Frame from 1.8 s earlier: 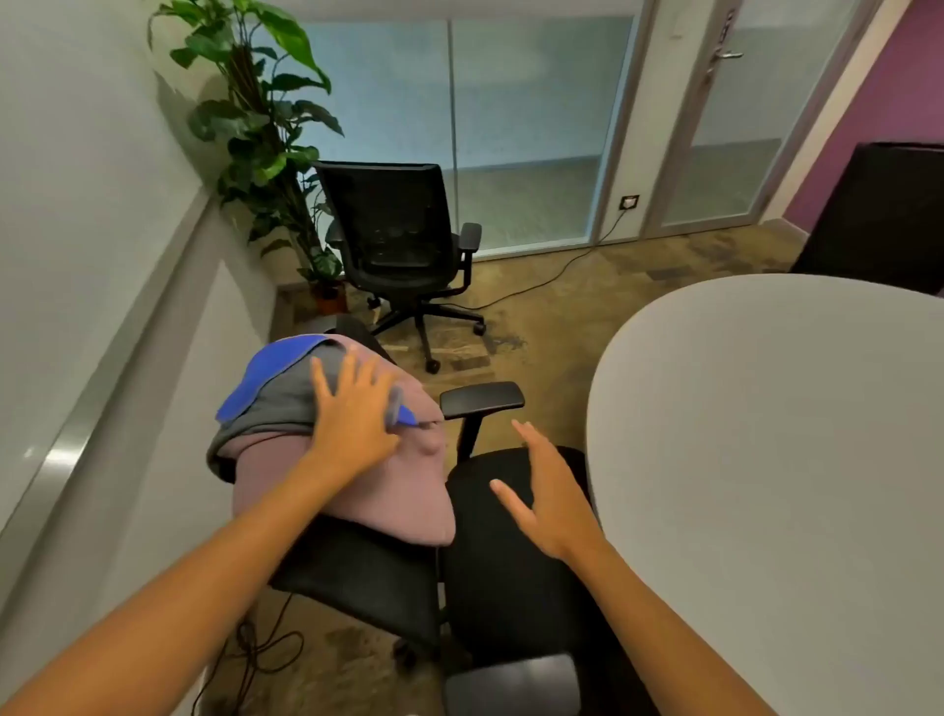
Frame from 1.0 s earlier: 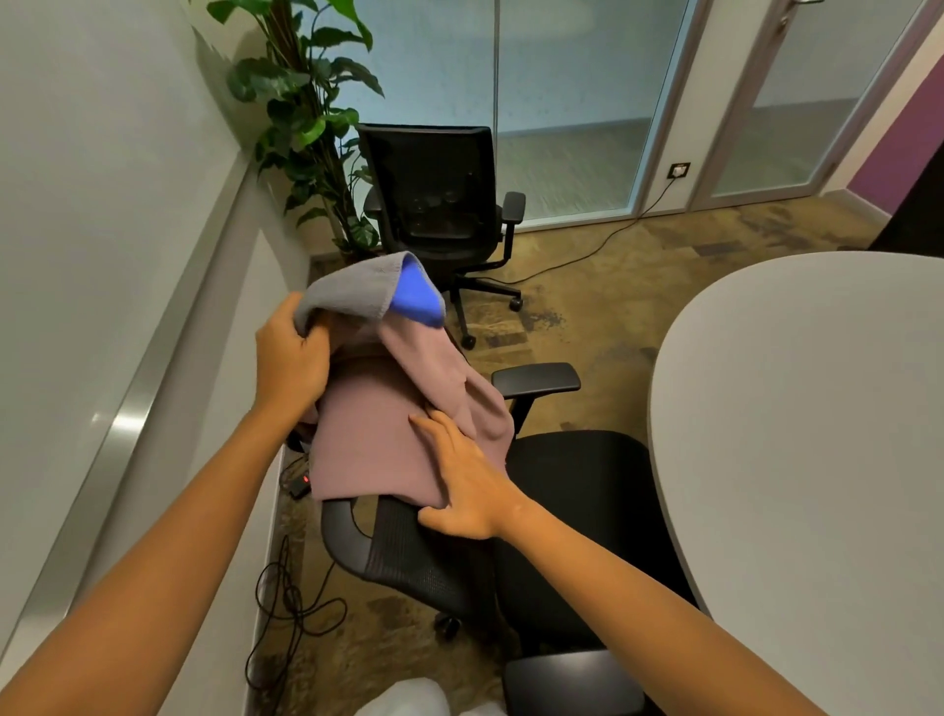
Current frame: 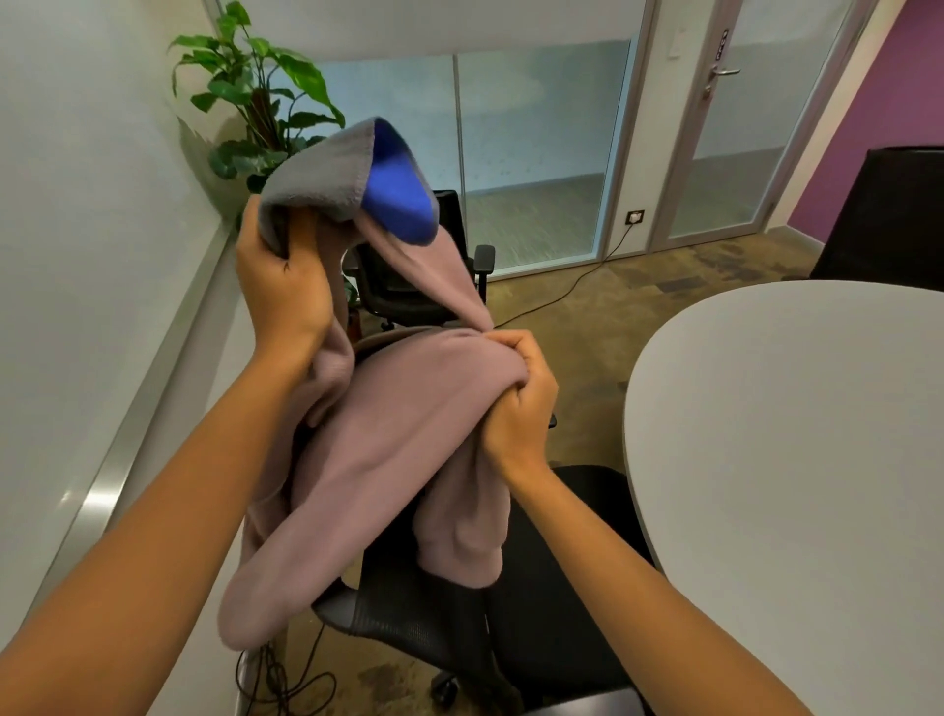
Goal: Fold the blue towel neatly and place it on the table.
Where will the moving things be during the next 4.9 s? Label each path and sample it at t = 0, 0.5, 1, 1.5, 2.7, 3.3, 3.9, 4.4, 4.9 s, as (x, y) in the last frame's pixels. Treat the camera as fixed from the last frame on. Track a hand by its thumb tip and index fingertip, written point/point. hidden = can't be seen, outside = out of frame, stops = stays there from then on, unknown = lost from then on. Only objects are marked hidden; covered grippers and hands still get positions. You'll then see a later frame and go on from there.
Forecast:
blue and gray towel: (351, 180) (564, 180) outside outside outside outside outside outside outside
pink sweatshirt: (386, 428) (572, 451) outside outside outside outside stops
left hand: (298, 198)/(304, 192) (510, 205)/(526, 196) outside outside outside outside outside outside outside
right hand: (501, 364)/(481, 345) (805, 309)/(773, 311) outside outside outside outside outside outside outside

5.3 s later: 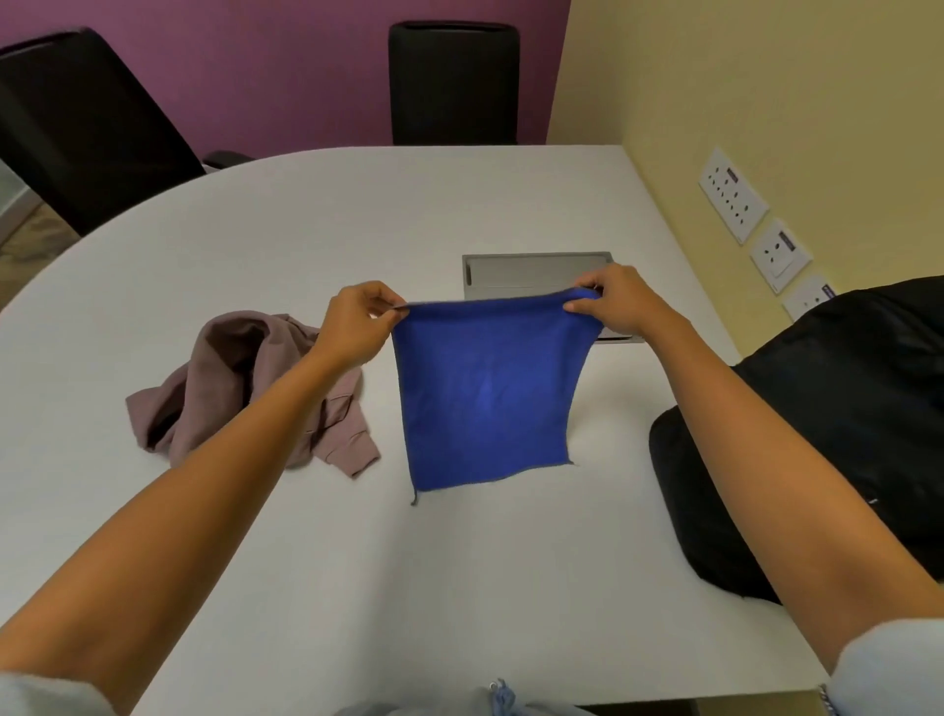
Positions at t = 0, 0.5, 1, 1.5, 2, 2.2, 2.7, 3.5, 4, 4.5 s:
blue and gray towel: (490, 387) (508, 333) (493, 416) (485, 476) (482, 477) (479, 470) (470, 454) stops
left hand: (400, 302)/(402, 305) (410, 344)/(411, 344) (415, 495)/(413, 495) (409, 566)/(410, 562) (412, 508)/(420, 509) (403, 485)/(417, 486) (394, 439)/(399, 438) (395, 425)/(391, 423) (406, 431)/(391, 425) (415, 458)/(397, 461)
right hand: (573, 301)/(575, 305) (595, 341)/(584, 334) (572, 479)/(564, 474) (583, 539)/(584, 536) (554, 471)/(552, 479) (540, 444)/(534, 445) (516, 401)/(511, 403) (539, 408)/(540, 409) (537, 416)/(545, 416) (540, 429)/(549, 445)

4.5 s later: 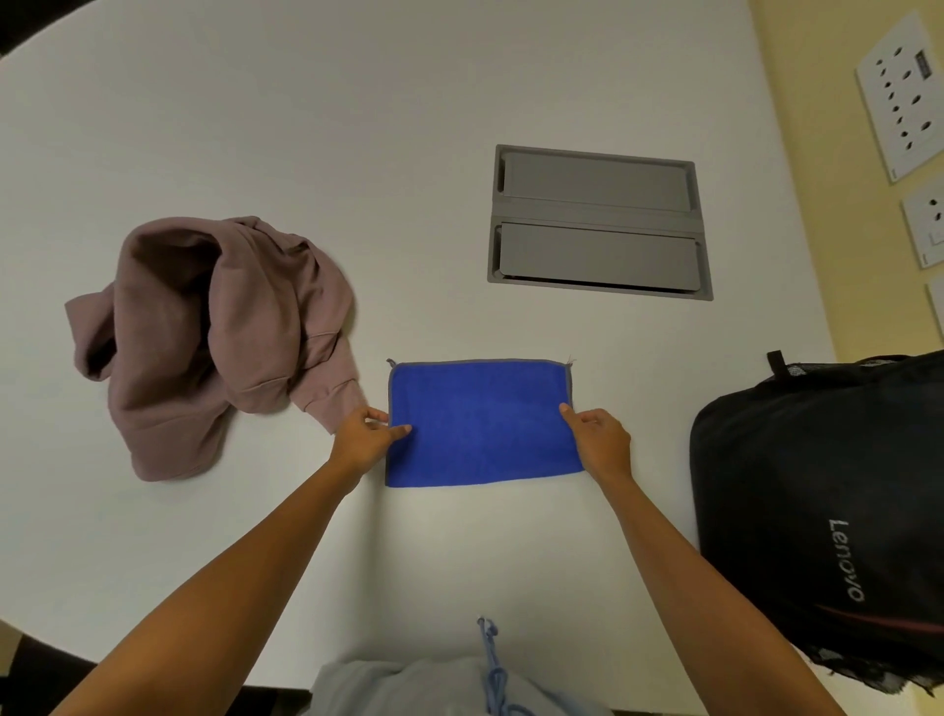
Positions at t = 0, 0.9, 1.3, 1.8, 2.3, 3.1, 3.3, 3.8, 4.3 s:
blue and gray towel: (481, 422) (481, 433) (484, 428) (480, 434) (477, 456) (465, 474) (434, 476) (428, 471) (419, 466)
left hand: (410, 425)/(388, 423) (403, 462)/(384, 441) (459, 456)/(439, 399) (446, 481)/(428, 409) (435, 513)/(425, 435) (454, 483)/(436, 440) (477, 450)/(469, 440) (420, 451)/(438, 428) (386, 482)/(364, 436)
right hand: (564, 406)/(571, 423) (554, 465)/(581, 446) (460, 459)/(469, 413) (518, 498)/(547, 446) (542, 495)/(581, 470) (520, 478)/(533, 457) (483, 482)/(485, 451) (441, 499)/(446, 474) (442, 517)/(452, 483)

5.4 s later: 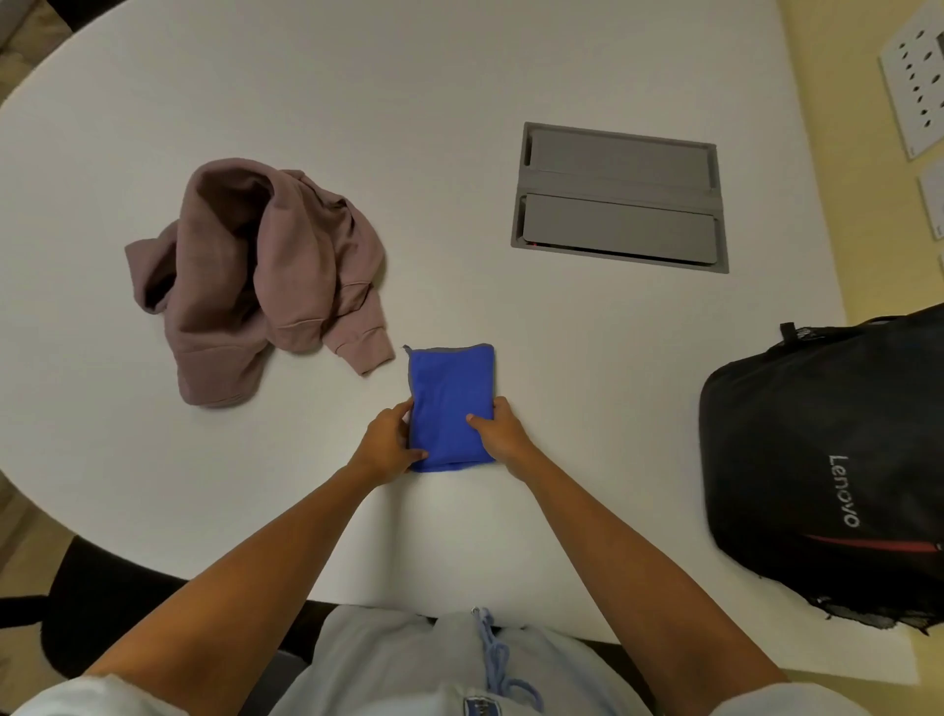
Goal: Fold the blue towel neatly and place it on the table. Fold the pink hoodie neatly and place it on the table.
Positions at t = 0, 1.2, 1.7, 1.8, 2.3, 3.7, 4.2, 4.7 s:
blue and gray towel: (450, 407) (656, 329) (660, 322) (660, 320) (661, 319) (644, 323) stops
pink sweatshirt: (258, 273) (258, 273) (258, 273) (258, 273) (258, 273) (275, 273) (302, 304) (333, 346)
left hand: (425, 455)/(411, 401) (513, 432)/(495, 348) (513, 431)/(495, 347) (513, 432)/(495, 348) (508, 435)/(492, 350) (231, 294)/(162, 251) (328, 370)/(338, 354) (287, 344)/(254, 305)
right hand: (470, 414)/(480, 406) (680, 362)/(692, 356) (610, 361)/(629, 335) (610, 361)/(633, 331) (609, 360)/(638, 324) (420, 356)/(413, 317) (389, 344)/(402, 279) (426, 355)/(416, 327)

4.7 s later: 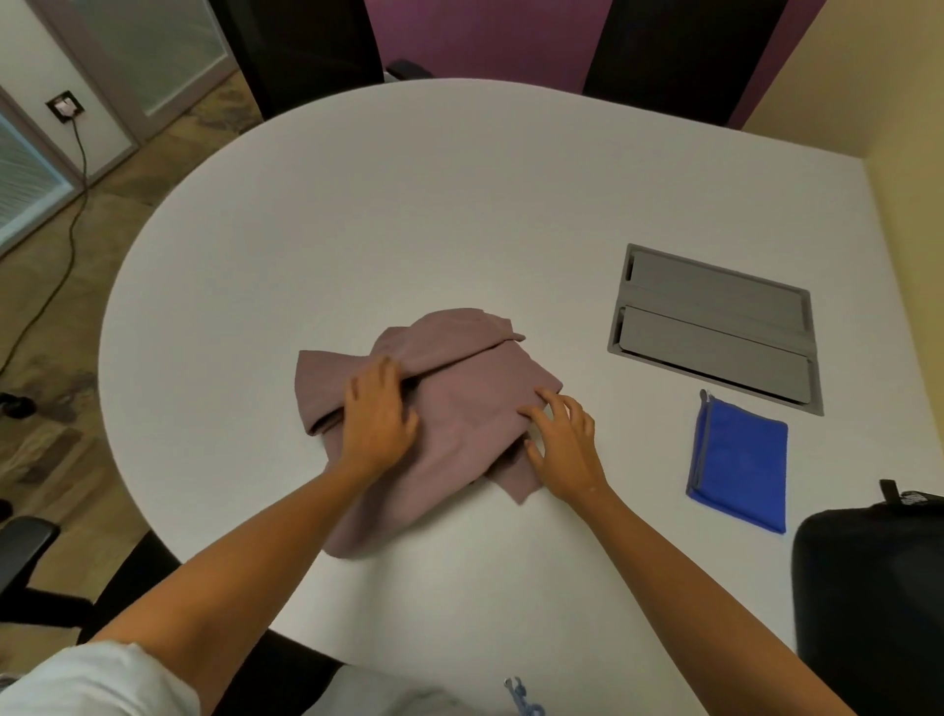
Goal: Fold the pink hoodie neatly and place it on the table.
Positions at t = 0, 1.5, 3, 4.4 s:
pink sweatshirt: (431, 413) (459, 416) (502, 414) (526, 279)
left hand: (408, 409)/(388, 369) (508, 175)/(515, 158) (507, 323)/(501, 325) (348, 69)/(366, 70)
right hand: (529, 444)/(524, 415) (492, 264)/(496, 268) (532, 338)/(523, 323) (895, 22)/(848, 15)

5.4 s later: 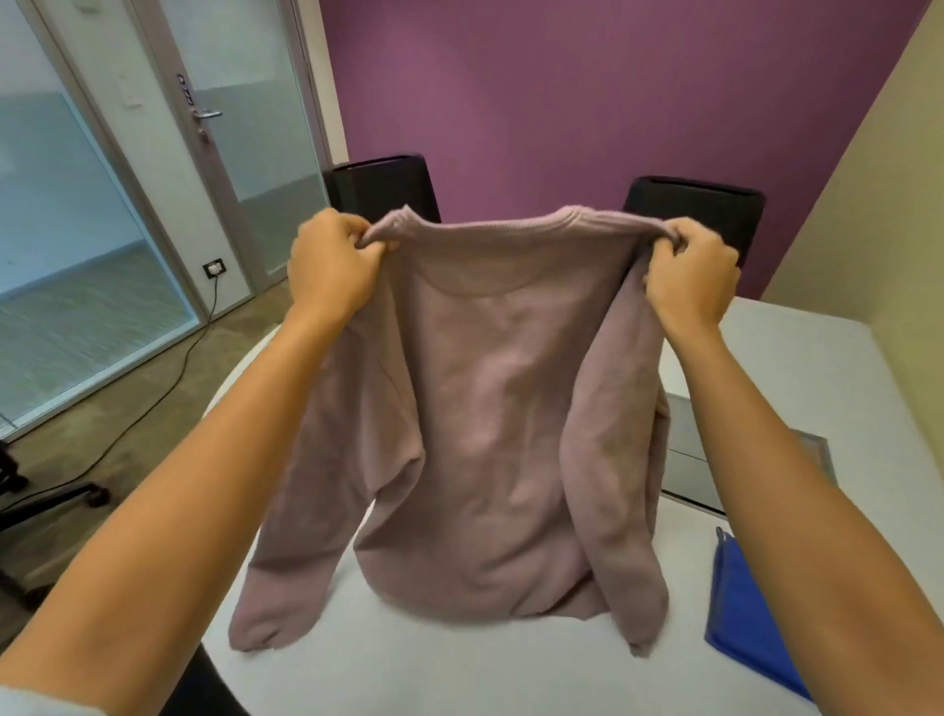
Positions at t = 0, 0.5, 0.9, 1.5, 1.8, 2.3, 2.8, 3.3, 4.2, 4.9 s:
pink sweatshirt: (479, 421) (473, 427) (480, 446) (480, 449) (481, 448) (486, 465) (486, 486) (490, 505) (488, 499) (490, 483)
left hand: (391, 238)/(382, 244) (395, 309)/(400, 306) (434, 390)/(424, 355) (415, 499)/(375, 512) (427, 528)/(414, 530) (394, 535)/(393, 543) (374, 624)/(377, 628) (360, 664)/(357, 664) (387, 611)/(382, 611) (382, 552)/(385, 542)
right hand: (666, 234)/(653, 234) (577, 295)/(584, 290) (531, 379)/(536, 342) (599, 513)/(631, 508) (582, 528)/(607, 534) (608, 542)/(612, 555) (623, 588)/(645, 609) (629, 528)/(628, 537) (595, 646)/(618, 626) (656, 600)/(669, 587)

